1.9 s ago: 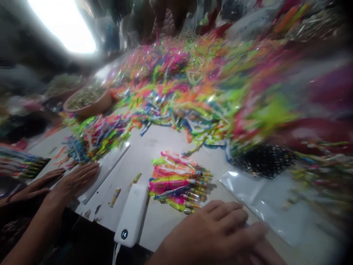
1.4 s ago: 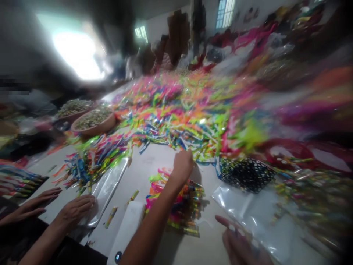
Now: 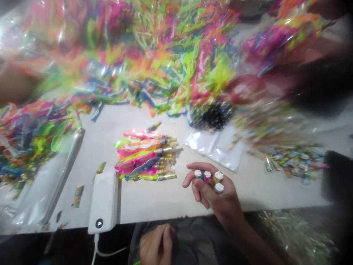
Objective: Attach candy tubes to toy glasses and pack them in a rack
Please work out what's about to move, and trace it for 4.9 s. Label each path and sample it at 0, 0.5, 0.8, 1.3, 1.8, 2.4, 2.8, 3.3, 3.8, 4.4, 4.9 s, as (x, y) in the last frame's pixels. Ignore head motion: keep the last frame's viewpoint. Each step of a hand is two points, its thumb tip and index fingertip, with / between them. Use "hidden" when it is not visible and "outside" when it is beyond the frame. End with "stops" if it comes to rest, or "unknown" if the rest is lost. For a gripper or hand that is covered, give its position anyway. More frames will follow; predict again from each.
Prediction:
neon yellow-green toy glasses: (143, 244) (141, 253) (147, 226) (167, 168) (180, 185) (172, 195) (157, 191) (158, 177) (132, 157) hidden hidden
neon yellow-green toy glasses: hidden hidden hidden hidden hidden hidden hidden hidden (174, 108) (163, 145) (169, 175)
small bunch of white-capped candy tubes: (210, 181) (190, 208) (190, 207) (197, 187) (213, 186) (211, 195) (205, 187) (200, 177) (200, 163) (201, 139) (197, 175)
left hand: (166, 228)/(174, 232) (45, 220)/(97, 230) (56, 175)/(69, 198) (140, 165)/(151, 153) (175, 195)/(180, 185) (178, 196)/(182, 185) (175, 188)/(180, 179) (172, 177)/(177, 170) (135, 159)/(147, 144) (166, 163)/(161, 136) (167, 180)/(172, 170)
right hand: (191, 176)/(186, 168) (175, 212)/(165, 195) (174, 216)/(172, 215) (176, 186)/(179, 184) (193, 181)/(188, 175) (194, 190)/(184, 181) (193, 183)/(182, 173) (189, 173)/(176, 166) (185, 116)/(173, 107) (176, 137)/(169, 129) (182, 177)/(170, 153)

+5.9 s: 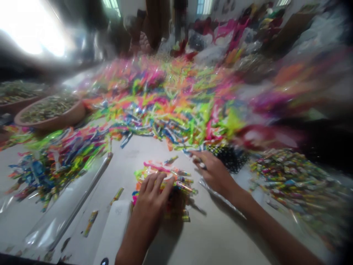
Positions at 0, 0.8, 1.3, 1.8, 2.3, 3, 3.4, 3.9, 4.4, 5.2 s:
blue toy glasses: (189, 152) (200, 193) (184, 226) (192, 228) (170, 208) (154, 192) (153, 213) hidden hidden hidden
blue toy glasses: hidden hidden (195, 181) (195, 181) (195, 181) (201, 175) (194, 208) (169, 195) (169, 212) (162, 219)
small bunch of white-capped candy tubes: (200, 163) (219, 174) (228, 206) (240, 244) (223, 216) (213, 185) (264, 247) (213, 200) (209, 207) (219, 214)
left hand: (165, 191)/(175, 179) (196, 200)/(196, 188) (186, 230)/(188, 202) (202, 229)/(202, 219) (181, 206)/(189, 195) (165, 187)/(168, 174) (197, 218)/(189, 207) (184, 204)/(163, 179) (191, 215)/(180, 215) (197, 220)/(186, 220)
right hand: (198, 166)/(187, 156) (201, 170)/(194, 164) (212, 204)/(199, 188) (221, 223)/(201, 212) (214, 205)/(201, 196) (203, 179)/(198, 172) (222, 212)/(212, 200) (206, 200)/(198, 193) (213, 207)/(204, 200) (211, 218)/(208, 209)

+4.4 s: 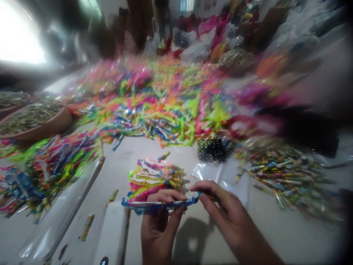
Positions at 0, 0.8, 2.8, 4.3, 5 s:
blue toy glasses: (160, 204) (153, 212) (143, 186) stops
small bunch of white-capped candy tubes: (196, 194) (205, 199) hidden hidden hidden
large bunch of white-capped candy tubes: hidden hidden (284, 170) (285, 167) (260, 177)
left hand: (179, 203)/(169, 205) (187, 207)/(175, 208) (195, 226)/(201, 216) (209, 226)/(219, 224) (210, 224)/(220, 225)
right hand: (200, 193)/(192, 189) (199, 203)/(195, 195) (271, 168)/(273, 169) (273, 167)/(269, 164) (267, 182)/(254, 172)

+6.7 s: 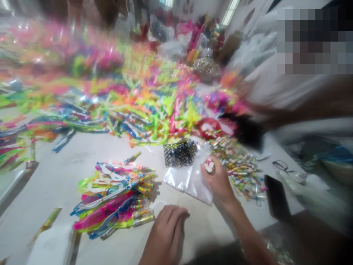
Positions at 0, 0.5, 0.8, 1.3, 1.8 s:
large bunch of white-capped candy tubes: (210, 166) (197, 176) (210, 180) (206, 178) (206, 178)
left hand: (181, 217)/(191, 214) (187, 173)/(186, 164) (193, 180)/(200, 173) (178, 153)/(179, 150) (146, 143)/(142, 139)
right hand: (203, 165)/(203, 163) (196, 177)/(192, 170) (202, 176)/(204, 165) (200, 175)/(202, 169) (202, 175)/(202, 171)

